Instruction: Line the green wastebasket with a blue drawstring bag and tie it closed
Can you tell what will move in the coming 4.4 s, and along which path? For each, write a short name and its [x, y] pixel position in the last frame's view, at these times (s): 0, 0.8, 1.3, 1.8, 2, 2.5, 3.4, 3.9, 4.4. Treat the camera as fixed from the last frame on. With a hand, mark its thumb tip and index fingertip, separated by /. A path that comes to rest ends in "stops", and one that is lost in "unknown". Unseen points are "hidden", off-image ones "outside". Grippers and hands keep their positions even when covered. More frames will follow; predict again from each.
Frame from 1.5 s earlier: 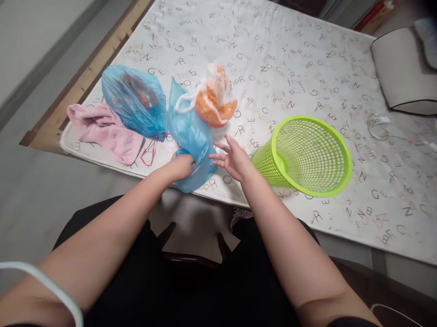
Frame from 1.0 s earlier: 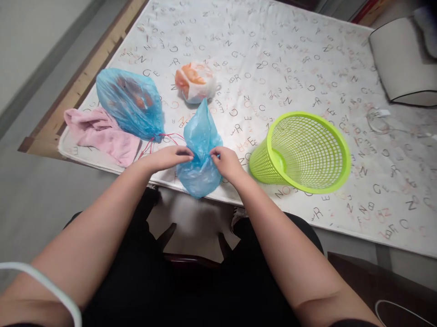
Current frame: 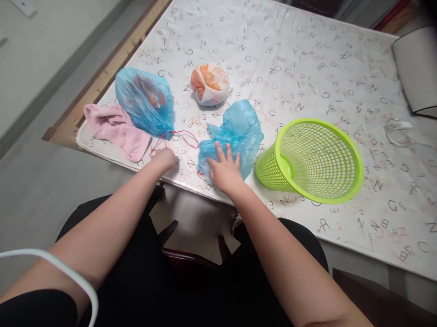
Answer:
blue drawstring bag: [234, 141] [220, 138] stops
blue drawstring bag: [145, 102] [158, 123] [164, 121] [162, 120] [163, 120] [163, 121] stops
left hand: [179, 158]/[173, 157] [199, 184]/[207, 184] [203, 156]/[199, 152] unknown
right hand: [211, 169]/[206, 161] [195, 165]/[200, 168] [205, 156]/[205, 158] [213, 157]/[212, 154] [211, 153]/[209, 147] [219, 153]/[215, 148] [217, 157]/[215, 150] [235, 148]/[234, 136] [213, 158]/[211, 162]

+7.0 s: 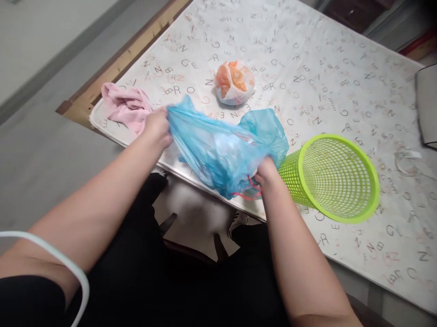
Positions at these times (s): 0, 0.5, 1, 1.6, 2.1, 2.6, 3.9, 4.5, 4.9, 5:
blue drawstring bag: [266, 132] [266, 132] [266, 132] [266, 132] [266, 132] [258, 147] [251, 153] [248, 158] [249, 159] [248, 162]
blue drawstring bag: [213, 150] [194, 151] [173, 152] [199, 149] [205, 142] [190, 137] [186, 133] stops
crumpled orange and white plastic bag: hidden [227, 197] [229, 203] [239, 96] [239, 102] stops

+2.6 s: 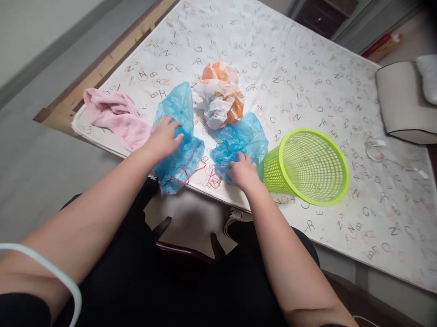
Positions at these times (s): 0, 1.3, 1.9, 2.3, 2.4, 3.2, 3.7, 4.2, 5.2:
blue drawstring bag: [240, 144] [230, 148] [229, 154] [229, 154] [227, 156] [224, 166] [222, 167] stops
left hand: [183, 136]/[183, 127] [209, 159]/[209, 151] [209, 156]/[206, 157] [203, 144]/[202, 143] [206, 146]/[203, 145] [205, 144]/[204, 146] [213, 160]/[216, 154] [212, 155]/[209, 155] [211, 152]/[211, 153]
right hand: [230, 171]/[229, 170] [223, 152]/[227, 146] [236, 147]/[237, 144] [237, 149]/[234, 143] [232, 148]/[229, 142] [225, 148]/[224, 148] [223, 152]/[224, 150] [213, 153]/[215, 153] [216, 150]/[219, 152]

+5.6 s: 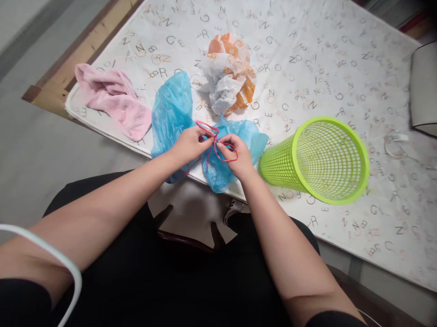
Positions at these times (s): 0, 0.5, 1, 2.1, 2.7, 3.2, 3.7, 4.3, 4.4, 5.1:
blue drawstring bag: [225, 159] [224, 159] [224, 159] [222, 158] [222, 160] [223, 157] [223, 156] [226, 145] stops
left hand: [214, 140]/[214, 140] [214, 140]/[215, 138] [220, 141]/[216, 143] [217, 141]/[214, 143] [218, 146]/[216, 148] [204, 137]/[201, 140] [213, 133]/[209, 141] [189, 98]/[192, 116] [181, 90]/[188, 114] [200, 116]/[202, 107]
right hand: [217, 143]/[219, 144] [217, 141]/[219, 143] [220, 143]/[222, 144] [233, 140]/[232, 134] [220, 145]/[218, 145] [237, 140]/[236, 140] [233, 136]/[232, 137] [228, 136]/[230, 137] [227, 139]/[228, 139] [232, 140]/[233, 140]

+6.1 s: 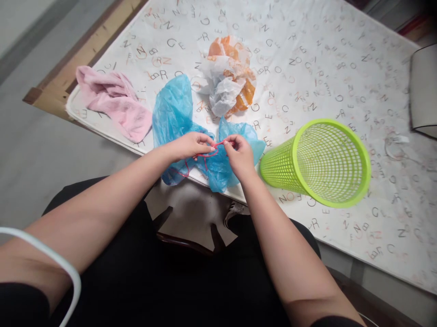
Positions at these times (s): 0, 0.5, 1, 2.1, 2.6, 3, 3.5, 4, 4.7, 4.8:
blue drawstring bag: [224, 160] [224, 162] [224, 162] [229, 143] [224, 141] [225, 139] [223, 139] [221, 139] [219, 146] [218, 147]
left hand: [216, 152]/[216, 149] [216, 145]/[213, 147] [216, 143]/[213, 145] [194, 111]/[191, 115] [190, 110]/[185, 112] [167, 110]/[166, 111] [151, 101]/[149, 107] [149, 92]/[143, 81] [171, 98]/[171, 86] [179, 101]/[184, 93]
right hand: [224, 141]/[224, 142] [218, 139]/[222, 136] [214, 146]/[220, 136] [219, 148]/[223, 146] [238, 130]/[243, 146] [257, 121]/[254, 135] [258, 126]/[259, 133] [268, 122]/[263, 141] [230, 141]/[231, 146] [227, 141]/[229, 145]

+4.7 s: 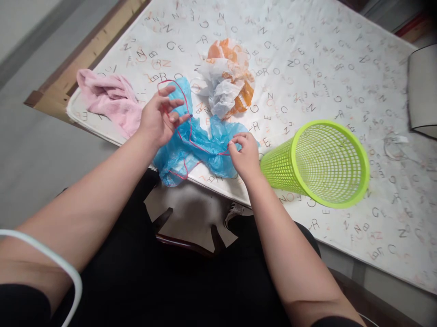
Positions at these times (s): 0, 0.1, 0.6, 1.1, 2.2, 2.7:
blue drawstring bag: [218, 147] [217, 148] [220, 161] [221, 156] [224, 146] [219, 146]
left hand: [171, 101]/[171, 89] [178, 103]/[184, 95] [206, 131]/[204, 137] [194, 134]/[194, 135] [219, 147]/[213, 143] [206, 136]/[203, 132]
right hand: [229, 142]/[230, 147] [226, 143]/[228, 147] [212, 148]/[212, 151] [215, 151]/[216, 153] [220, 142]/[229, 135] [226, 142]/[229, 137]

